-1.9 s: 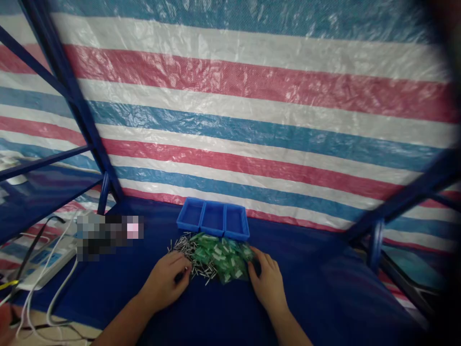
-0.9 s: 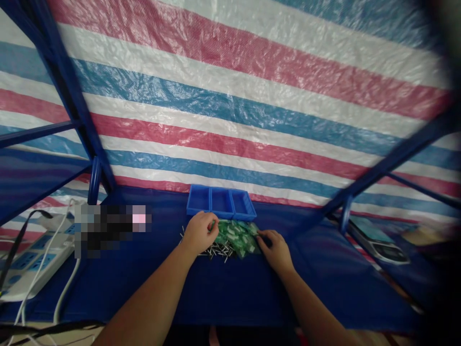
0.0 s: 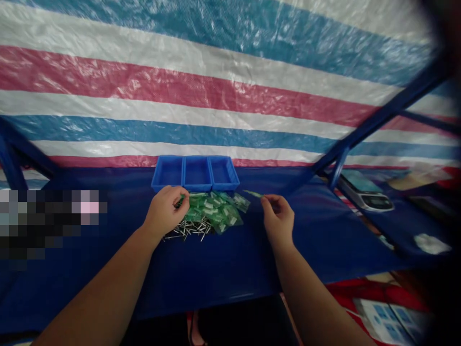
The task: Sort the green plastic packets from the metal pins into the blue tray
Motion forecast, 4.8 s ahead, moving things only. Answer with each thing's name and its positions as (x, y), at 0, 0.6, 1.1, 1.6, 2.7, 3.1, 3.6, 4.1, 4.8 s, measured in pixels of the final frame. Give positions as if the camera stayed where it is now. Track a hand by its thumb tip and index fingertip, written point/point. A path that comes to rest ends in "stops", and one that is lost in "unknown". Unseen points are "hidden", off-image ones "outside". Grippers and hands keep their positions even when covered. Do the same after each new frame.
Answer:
green plastic packet: (253, 194) (219, 176) (219, 176) (219, 176) hidden hidden hidden hidden hidden
green plastic packet: (241, 203) (241, 203) (238, 200) (239, 195) (218, 176) (218, 176) (218, 176) hidden hidden
green plastic packet: hidden hidden hidden hidden (178, 199) (181, 189) (197, 193) (218, 177) (218, 175)
left hand: (185, 199)/(187, 201) (184, 199)/(186, 202) (182, 196)/(184, 197) (183, 201)/(186, 202) (182, 198)/(184, 194) (178, 189)/(178, 188) (185, 190)/(189, 188) (187, 203)/(190, 199) (182, 194)/(186, 193)
right hand: (262, 198)/(263, 199) (238, 169)/(245, 165) (244, 205)/(245, 198) (243, 198)/(251, 198) (233, 180)/(237, 183) (221, 187)/(221, 185) (207, 193)/(207, 191) (224, 185)/(223, 180) (210, 194)/(208, 193)

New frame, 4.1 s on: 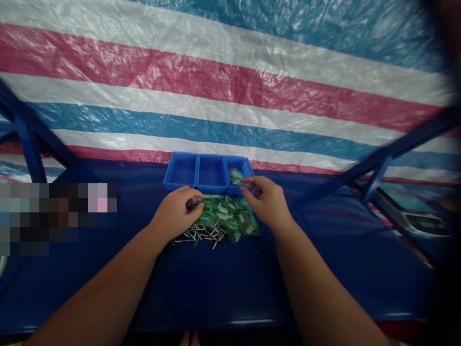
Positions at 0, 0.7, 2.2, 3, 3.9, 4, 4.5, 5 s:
green plastic packet: hidden hidden (216, 197) (239, 176) (239, 176) (239, 176) hidden hidden
green plastic packet: hidden hidden hidden hidden (216, 197) (215, 194) (230, 185) (237, 173)
left hand: (200, 204)/(204, 200) (197, 194)/(200, 193) (206, 205)/(218, 197) (203, 211)/(211, 206) (202, 200)/(208, 195) (202, 197)/(205, 192) (202, 196)/(202, 191) (203, 207)/(208, 208)
right hand: (243, 188)/(241, 182) (228, 197)/(225, 195) (227, 199)/(223, 189) (257, 174)/(266, 174) (229, 198)/(229, 196) (227, 199)/(224, 193) (235, 190)/(236, 190) (250, 181)/(249, 174)

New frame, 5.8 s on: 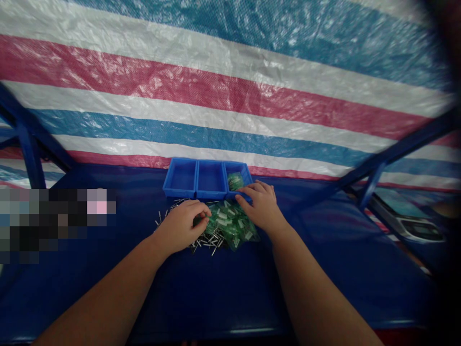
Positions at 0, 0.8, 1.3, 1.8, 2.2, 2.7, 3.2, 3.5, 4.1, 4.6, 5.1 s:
green plastic packet: hidden hidden hidden (231, 212) (233, 200) (240, 183) (235, 180) (235, 180) (235, 180) (235, 180) hidden
green plastic packet: hidden hidden hidden hidden hidden hidden hidden hidden (218, 205) (216, 208) (235, 180)
left hand: (205, 219)/(209, 220) (205, 219)/(209, 220) (205, 219)/(210, 213) (205, 218)/(209, 213) (205, 218)/(209, 215) (205, 218)/(209, 214) (205, 218)/(209, 213) (204, 217)/(207, 219) (206, 213)/(216, 210) (206, 209)/(210, 207) (207, 220)/(211, 215)
right hand: (237, 195)/(237, 192) (236, 196)/(238, 192) (235, 207)/(232, 202) (235, 219)/(224, 209) (238, 197)/(232, 196) (249, 185)/(252, 183) (241, 189)/(240, 184) (234, 194)/(235, 191) (227, 205)/(224, 200) (225, 208)/(220, 206) (239, 192)/(240, 189)

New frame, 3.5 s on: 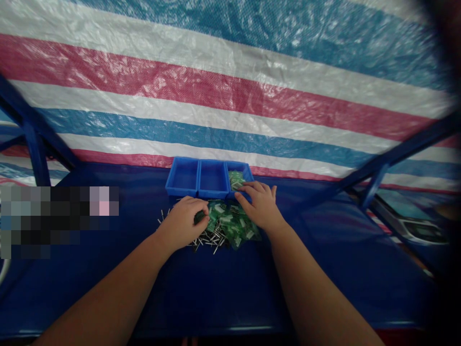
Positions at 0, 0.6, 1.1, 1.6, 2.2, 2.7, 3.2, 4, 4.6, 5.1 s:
green plastic packet: hidden (220, 205) (219, 207) (237, 180) (237, 180) (237, 180) hidden hidden hidden hidden
green plastic packet: hidden hidden hidden (204, 218) (206, 221) (218, 209) (236, 181) (238, 180) (238, 180) hidden
green plastic packet: hidden hidden hidden hidden hidden hidden hidden (224, 210) (229, 197) (237, 181)
left hand: (207, 216)/(209, 218) (208, 212)/(218, 209) (208, 208)/(213, 206) (209, 219)/(213, 214) (205, 225)/(214, 221) (211, 210)/(216, 209) (204, 208)/(211, 210) stops
right hand: (236, 194)/(237, 191) (230, 204)/(226, 199) (228, 207)/(222, 206) (241, 191)/(242, 189) (242, 192)/(241, 191) (222, 213)/(214, 207) (242, 188)/(239, 188) (220, 212)/(220, 209) (233, 193)/(232, 197) (240, 190)/(239, 191)

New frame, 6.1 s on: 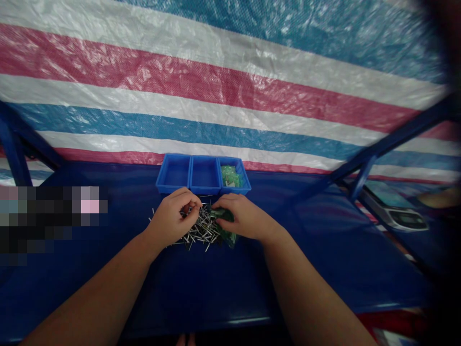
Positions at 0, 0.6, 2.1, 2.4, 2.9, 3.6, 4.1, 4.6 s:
green plastic packet: (222, 214) (255, 173) (230, 175) (230, 175) hidden hidden hidden hidden
green plastic packet: hidden hidden (239, 206) (238, 206) (231, 174) stops
right hand: (219, 219)/(210, 210) (254, 170)/(250, 161) (241, 210)/(231, 199) (247, 209)/(233, 201) (245, 176)/(235, 173) (228, 172)/(223, 164) (230, 204)/(238, 200) (232, 198)/(237, 199)

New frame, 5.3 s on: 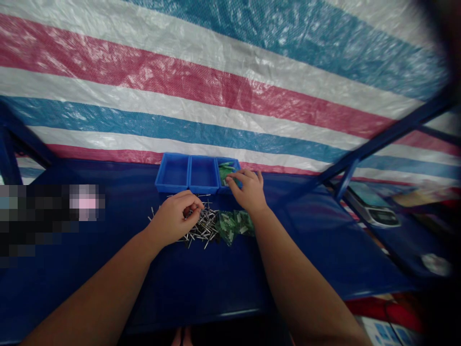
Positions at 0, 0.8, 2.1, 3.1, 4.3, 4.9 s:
green plastic packet: (228, 221) (224, 218) (227, 173) (228, 174) (228, 174) hidden
green plastic packet: (244, 223) (244, 223) (244, 223) (243, 216) (242, 201) (231, 171)
right hand: (227, 178)/(227, 176) (228, 219)/(220, 211) (231, 185)/(228, 181) (242, 222)/(241, 207) (238, 197)/(240, 196) (231, 185)/(229, 175)

